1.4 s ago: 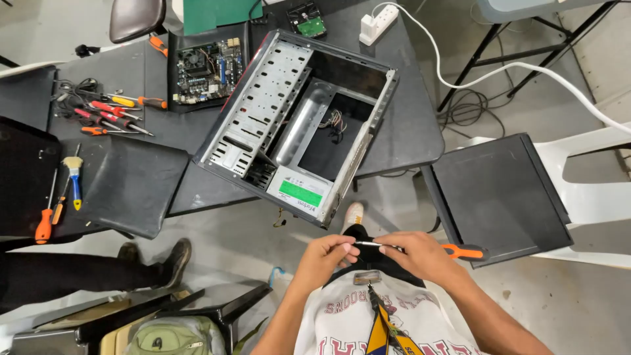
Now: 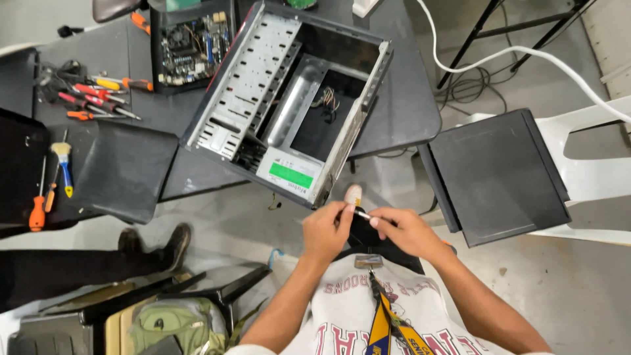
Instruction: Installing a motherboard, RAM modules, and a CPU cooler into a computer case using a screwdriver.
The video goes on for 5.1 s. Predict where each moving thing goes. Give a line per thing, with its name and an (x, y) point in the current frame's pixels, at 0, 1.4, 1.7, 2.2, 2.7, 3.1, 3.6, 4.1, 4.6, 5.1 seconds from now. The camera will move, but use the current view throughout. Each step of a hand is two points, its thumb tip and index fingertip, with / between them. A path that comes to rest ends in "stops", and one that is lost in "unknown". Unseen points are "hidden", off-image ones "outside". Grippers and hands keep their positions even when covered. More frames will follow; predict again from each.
orange-handled screwdriver: (406, 232) (393, 210) (392, 209) (390, 211) (390, 211) (392, 210) (395, 206) (390, 210) stops
left hand: (352, 205)/(350, 208) (286, 151)/(281, 152) stops
right hand: (374, 222)/(362, 217) (353, 193)/(352, 191) (356, 193)/(353, 190) (353, 198)/(355, 189) (353, 195)/(354, 192) (352, 196)/(353, 191) (351, 193)/(351, 188) (348, 189)/(348, 191) (345, 189)/(343, 188) (344, 190)/(341, 186)

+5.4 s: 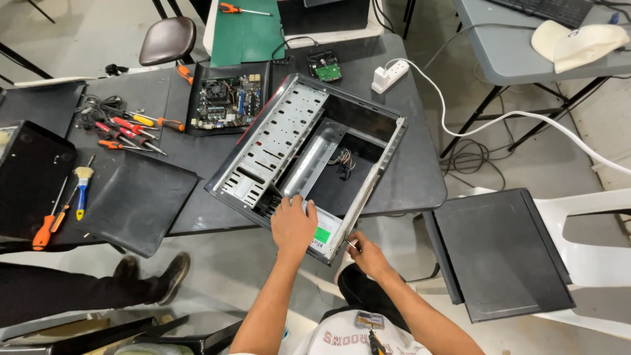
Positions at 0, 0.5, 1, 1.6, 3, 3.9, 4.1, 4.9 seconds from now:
orange-handled screwdriver: (375, 264) (398, 278) (395, 277) (393, 276) (446, 336) (510, 262) (500, 251) (482, 223)
left hand: (310, 203)/(300, 202) (309, 204)/(300, 203) (308, 205)/(300, 203) (308, 205)/(298, 198) (267, 208)/(230, 196) (258, 209)/(233, 189) (262, 206)/(235, 186) (287, 236)/(275, 228)
right hand: (350, 249)/(349, 242) (351, 247)/(351, 243) (350, 246)/(349, 242) (349, 243)/(347, 241) (427, 271)/(424, 287) (504, 294)/(512, 292) (519, 284)/(512, 288) (406, 153)/(416, 140)

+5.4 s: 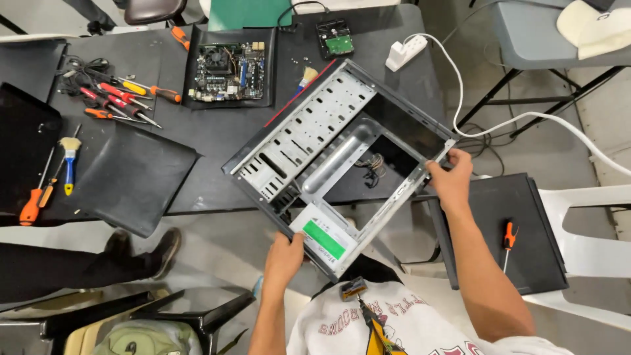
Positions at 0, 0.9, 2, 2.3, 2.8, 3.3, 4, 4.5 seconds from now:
open computer case: (337, 170) (359, 150) (360, 139) (357, 149) (349, 160) (348, 153) (368, 147) (356, 146)
multicolored power cable bundle: (339, 209) (339, 209) (339, 209) (339, 209) (339, 209) (339, 209) (339, 209) (314, 255)
left hand: (303, 232)/(293, 236) (271, 182)/(266, 187) (275, 147)/(267, 141) (272, 226)/(278, 227) (317, 237)/(307, 228) (316, 232)/(311, 224) (314, 236)/(314, 233) (296, 228)/(296, 224)
right hand: (428, 159)/(453, 151) (416, 164)/(436, 134) (417, 148)/(428, 122) (391, 184)/(396, 191) (363, 203)/(380, 222) (375, 231)/(387, 214) (345, 223)/(361, 210) (326, 218)/(336, 201)

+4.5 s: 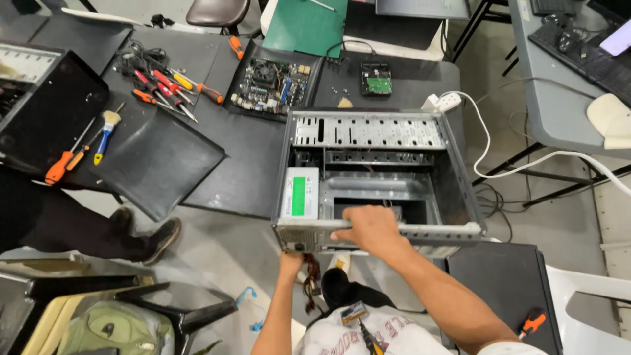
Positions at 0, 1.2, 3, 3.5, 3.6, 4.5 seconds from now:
open computer case: (375, 179) (371, 172) (398, 114) stops
multicolored power cable bundle: (312, 276) (310, 246) (323, 198) (336, 195) (336, 196) (368, 163)
yellow and black power cable: hidden hidden (308, 174) (304, 179) (306, 179) (299, 146)
left hand: (298, 245)/(299, 242) (291, 226)/(302, 232) (313, 192)/(318, 194) (304, 190)/(312, 195) (310, 190)/(318, 198) (278, 144)/(308, 144)
right hand: (336, 241)/(348, 226) (346, 230)/(356, 226) (383, 54)/(377, 61) (342, 186)/(344, 190) (337, 185)/(338, 189) (381, 174)/(399, 168)

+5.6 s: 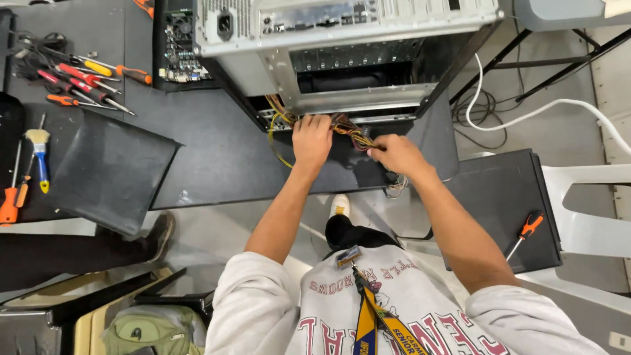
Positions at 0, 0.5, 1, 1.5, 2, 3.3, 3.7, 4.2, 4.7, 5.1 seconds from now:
open computer case: (345, 54) (345, 54) (345, 54) (345, 54) (345, 54) (339, 144) (328, 142) (326, 150) (323, 147) (331, 126)
multicolored power cable bundle: (343, 128) (354, 118) (349, 111) (335, 119) (343, 125) (371, 149) (370, 173) (365, 174) (365, 174) (367, 155)
yellow and black power cable: (273, 141) (273, 141) (273, 141) (269, 138) (301, 95) (299, 172) stops
left hand: (328, 130)/(325, 123) (326, 122)/(318, 123) (326, 126)/(326, 116) (275, 142)/(275, 150) (298, 98)/(297, 109) (309, 167)/(318, 174) (305, 167)/(312, 182) (339, 222)/(337, 229) (342, 267)/(334, 227) (331, 197)/(321, 179)
right hand: (368, 151)/(371, 147) (429, 122)/(428, 102) (407, 42)/(413, 60) (395, 68)/(394, 70) (388, 45)/(391, 71) (374, 161)/(368, 157) (365, 166)/(372, 144) (362, 182)/(367, 159) (368, 178)/(371, 153) (372, 152)/(377, 128)

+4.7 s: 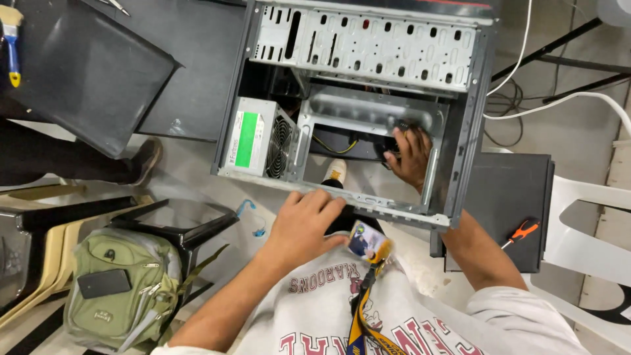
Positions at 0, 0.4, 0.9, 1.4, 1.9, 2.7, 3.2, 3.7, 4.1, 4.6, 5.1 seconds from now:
open computer case: (353, 110) (370, 86) (395, 82) (394, 79) (388, 78) (389, 74) (394, 79) (393, 72) stops
multicolored power cable bundle: (383, 150) (391, 130) (431, 123) stops
yellow and black power cable: (337, 150) (337, 150) (337, 150) (337, 150) (341, 119) (353, 95) (363, 76) (364, 73) (356, 66) stops
left hand: (342, 243)/(344, 201) (346, 168)/(342, 146) (383, 168)/(377, 153) (394, 176)/(395, 161) (299, 84)/(271, 63) (336, 112)/(342, 102) (289, 53)/(284, 35) (285, 55)/(292, 41) (285, 58)/(292, 45) (289, 55)/(292, 45) (290, 52)/(292, 43)
right hand: (385, 155)/(395, 128) (398, 128)/(410, 102) (397, 163)/(410, 136) (412, 159)/(407, 153) (369, 152)/(372, 146) (355, 101)/(361, 91) (348, 78)/(368, 88) (353, 81)/(362, 74) (347, 104)/(343, 83) (339, 104)/(355, 89) (369, 107)/(372, 103)

